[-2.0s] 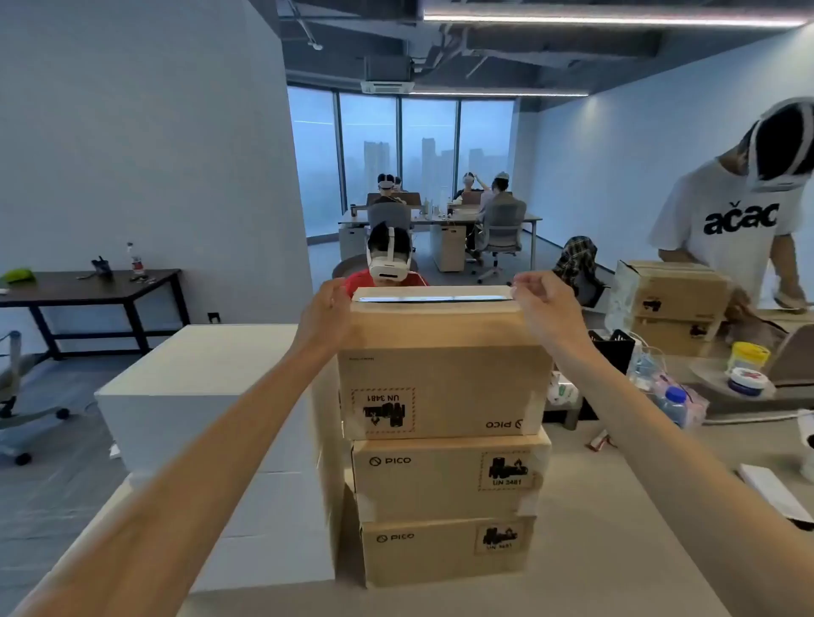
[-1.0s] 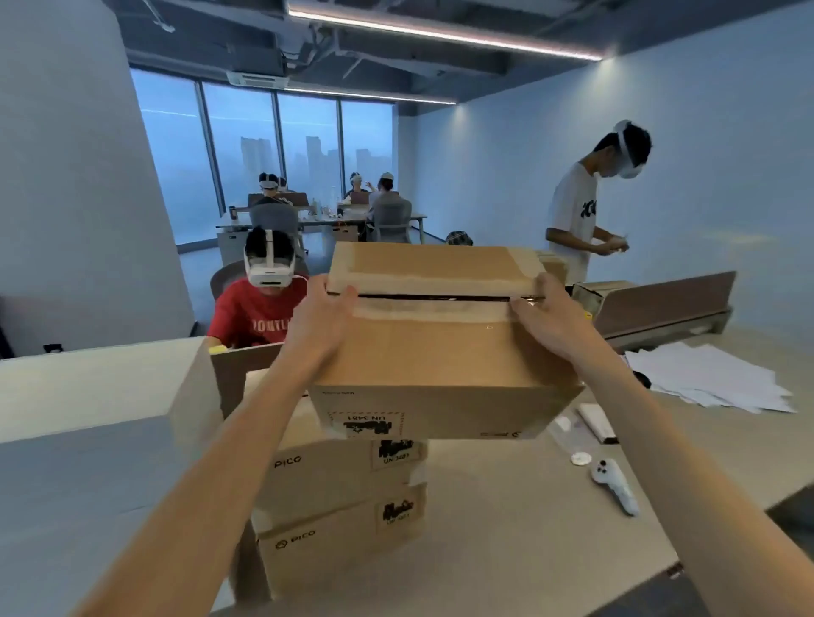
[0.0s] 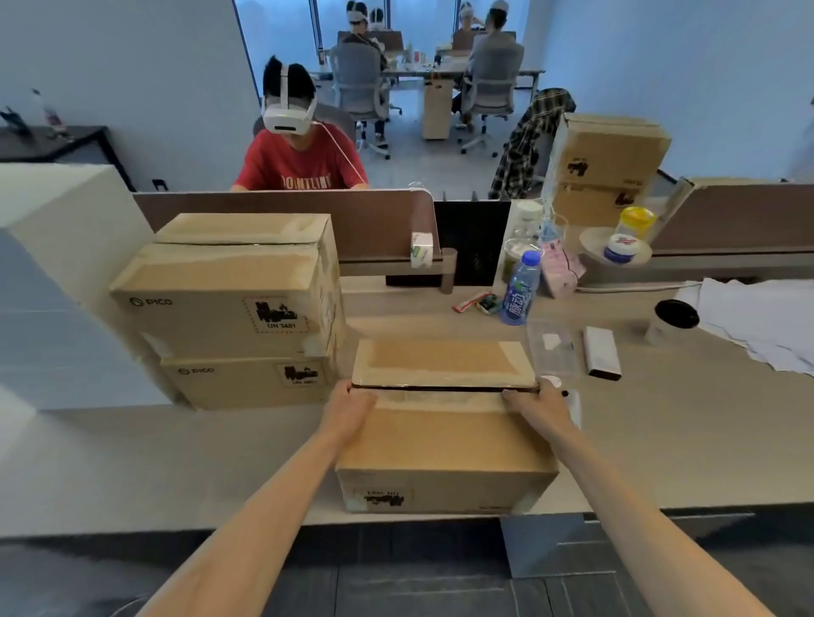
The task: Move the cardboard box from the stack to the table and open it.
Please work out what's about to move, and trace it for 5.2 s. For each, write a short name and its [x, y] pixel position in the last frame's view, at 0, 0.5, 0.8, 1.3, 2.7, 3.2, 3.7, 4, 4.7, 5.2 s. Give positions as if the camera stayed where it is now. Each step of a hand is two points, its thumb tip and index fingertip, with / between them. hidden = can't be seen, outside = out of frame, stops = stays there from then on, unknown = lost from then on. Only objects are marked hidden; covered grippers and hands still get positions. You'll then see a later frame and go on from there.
brown cardboard box: [445, 426] [439, 425] [440, 429] [438, 448] [440, 436] [442, 426] [439, 413] [436, 412] [435, 415] [440, 421]
left hand: [376, 394]/[365, 387] [362, 396]/[360, 388] [346, 378]/[364, 387] [383, 496]/[388, 469] [422, 386]/[401, 329] [416, 363]/[394, 330] [338, 368]/[329, 321] [318, 402]/[311, 376] [349, 478]/[330, 422] [321, 448]/[309, 413]
right hand: [506, 391]/[512, 383] [509, 399]/[510, 395] [535, 371]/[521, 387] [495, 491]/[480, 468] [438, 383]/[468, 328] [479, 346]/[487, 322] [562, 393]/[554, 355] [543, 431]/[534, 400] [543, 450]/[532, 404] [444, 421]/[426, 390]

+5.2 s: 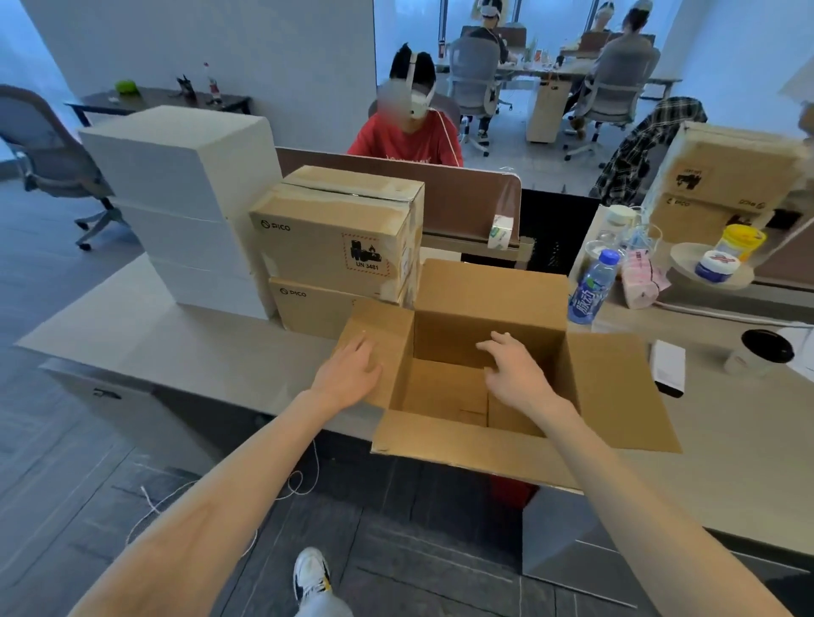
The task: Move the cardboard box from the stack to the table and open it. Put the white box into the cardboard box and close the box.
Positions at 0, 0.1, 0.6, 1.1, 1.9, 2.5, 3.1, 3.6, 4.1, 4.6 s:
brown cardboard box: [483, 379] [475, 426] stops
white box: [182, 159] [182, 159] [182, 159] [182, 159] [171, 151] outside [110, 130] [320, 208] [421, 213] [506, 250]
left hand: [381, 361]/[376, 334] [369, 350]/[363, 326] [213, 290]/[216, 278] [112, 150]/[118, 138] [128, 112]/[149, 133] [4, 54]/[48, 45] [161, 117]/[232, 80] [342, 220]/[379, 176] [418, 247]/[429, 206] [445, 304]/[434, 269]
right hand: [487, 367]/[477, 339] [448, 352]/[439, 326] [258, 295]/[254, 257] [162, 149]/[179, 122] [218, 132]/[229, 134] [90, 85]/[114, 54] [241, 185]/[312, 147] [480, 277]/[549, 242] [554, 290]/[600, 265] [558, 337]/[577, 314]

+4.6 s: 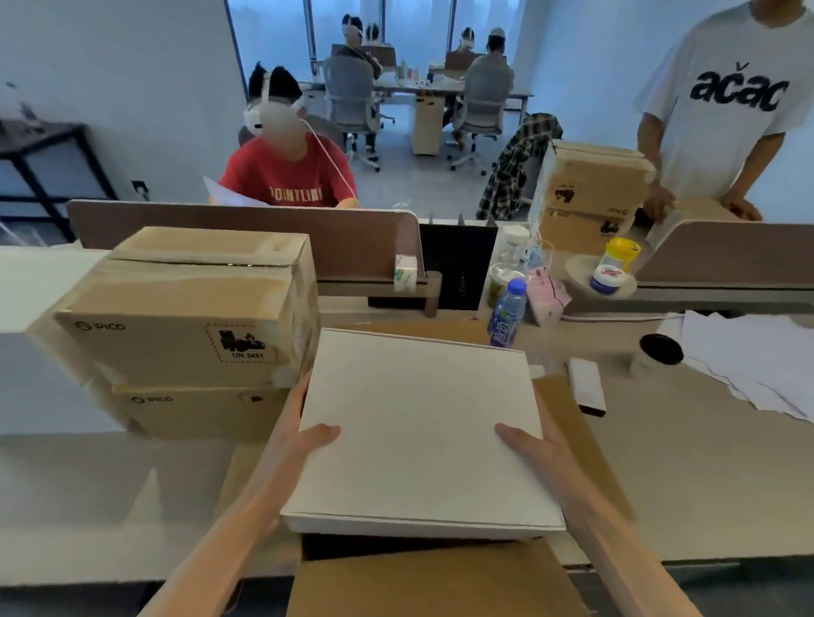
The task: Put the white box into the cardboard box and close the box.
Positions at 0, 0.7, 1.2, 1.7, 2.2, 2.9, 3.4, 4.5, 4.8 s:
brown cardboard box: [426, 496] [426, 496] [417, 476] [414, 473] [418, 467] [417, 457] [419, 457] [424, 469] [414, 454]
white box: [422, 433] [431, 447] [410, 490] [410, 490] [410, 490] [410, 490] [410, 490] hidden hidden
left hand: [351, 434]/[332, 368] [354, 467]/[341, 420] [302, 457]/[289, 421] [299, 419]/[282, 368] outside/[407, 565] [350, 462]/[339, 401] [317, 371]/[327, 374] [383, 424]/[385, 393] [384, 404]/[388, 378]
right hand: [495, 431]/[507, 388] [475, 445]/[481, 412] [548, 429]/[565, 412] [462, 440]/[474, 393] outside/[430, 552] [468, 435]/[495, 405] [520, 368]/[493, 376] [434, 419]/[442, 385] [437, 398]/[442, 369]

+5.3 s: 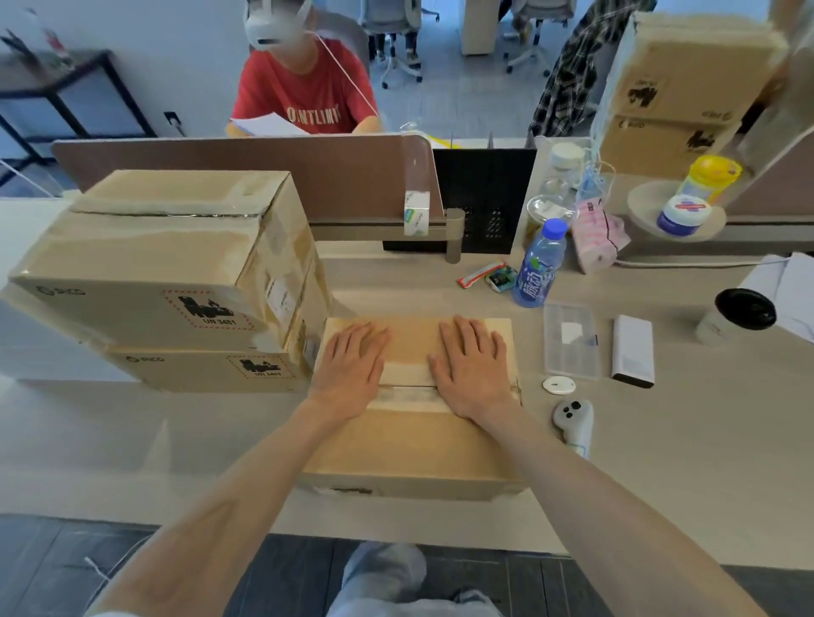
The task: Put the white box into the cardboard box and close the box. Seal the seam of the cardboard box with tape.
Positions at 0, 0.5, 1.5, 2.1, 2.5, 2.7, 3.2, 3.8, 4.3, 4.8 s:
brown cardboard box: [415, 405] [433, 399] stops
roll of clear packing tape: [416, 212] [416, 212] [422, 217] [458, 206] [502, 298] [475, 348] [390, 383] [397, 383] stops
left hand: [380, 356]/[384, 328] [403, 237]/[396, 224] [406, 130]/[409, 143] [444, 112]/[445, 117] [439, 232]/[432, 234] [380, 294]/[371, 295] [274, 368]/[279, 371] [289, 378]/[293, 382] [291, 384]/[295, 385] [299, 385]/[302, 389]
right hand: [435, 354]/[444, 323] [443, 252]/[446, 245] [422, 183]/[420, 193] [462, 168]/[459, 175] [486, 255]/[491, 262] [444, 305]/[453, 312] [340, 350]/[344, 336] [354, 363]/[356, 355] stops

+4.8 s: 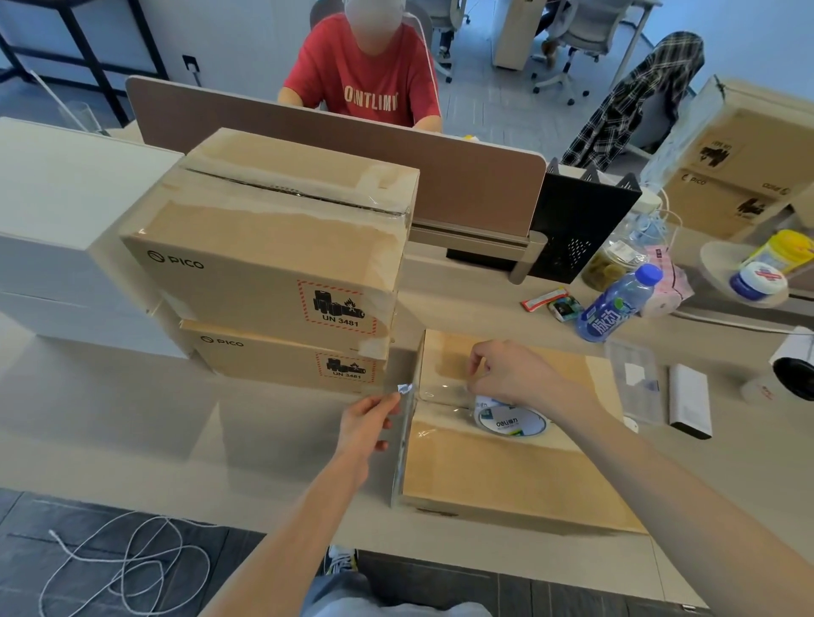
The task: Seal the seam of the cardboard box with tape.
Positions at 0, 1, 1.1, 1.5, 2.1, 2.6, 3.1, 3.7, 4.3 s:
brown cardboard box: [515, 433] [515, 433] [515, 433] [515, 430] [509, 432] [511, 431] [502, 430] stops
roll of clear packing tape: [510, 413] [509, 413] [509, 413] [509, 411] [502, 407] [507, 410] [638, 419] [669, 444] [662, 449]
left hand: [397, 396]/[396, 400] [408, 385]/[408, 402] [407, 388]/[409, 407] [449, 425]/[428, 382] [457, 432]/[437, 416] [501, 438]/[462, 357] [502, 434]/[470, 360] stops
right hand: [476, 386]/[473, 378] [475, 386]/[472, 380] [476, 386]/[472, 381] [475, 374]/[490, 384] [488, 363]/[491, 377] [494, 375]/[533, 403] [619, 381]/[662, 397] [654, 413]/[709, 425] [645, 418]/[695, 433]

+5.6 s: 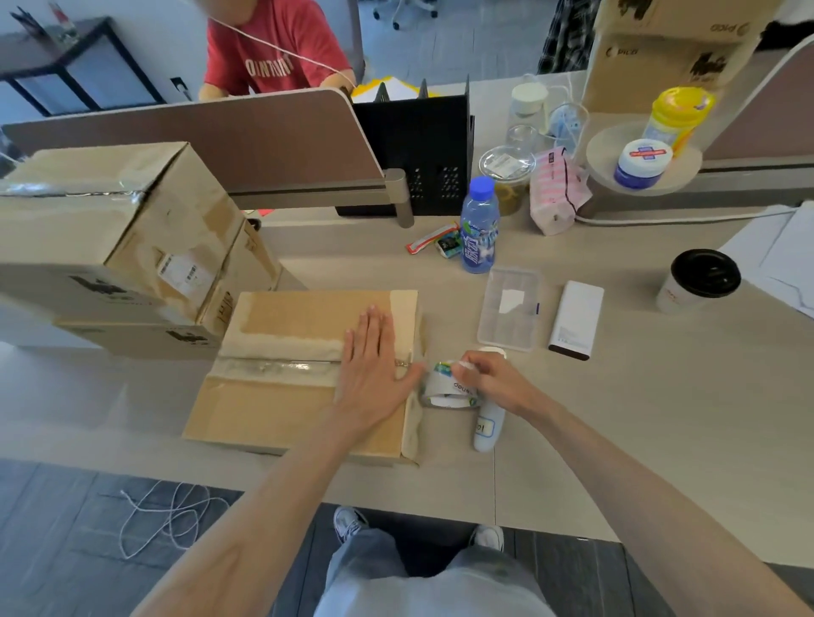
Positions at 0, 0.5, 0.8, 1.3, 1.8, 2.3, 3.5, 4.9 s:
roll of clear packing tape: [450, 385] [480, 395] [472, 398] [471, 407] [467, 401] [446, 400] stops
small round white cutter: [492, 352] [492, 352] [492, 352] [492, 352] [492, 352] hidden [458, 359] [440, 376]
right hand: [449, 363]/[469, 380] [449, 372]/[464, 390] [443, 369]/[454, 385] [445, 376]/[448, 382] [449, 368]/[454, 376] [490, 366]/[473, 348] [451, 375]/[446, 359] [439, 373]/[423, 373]

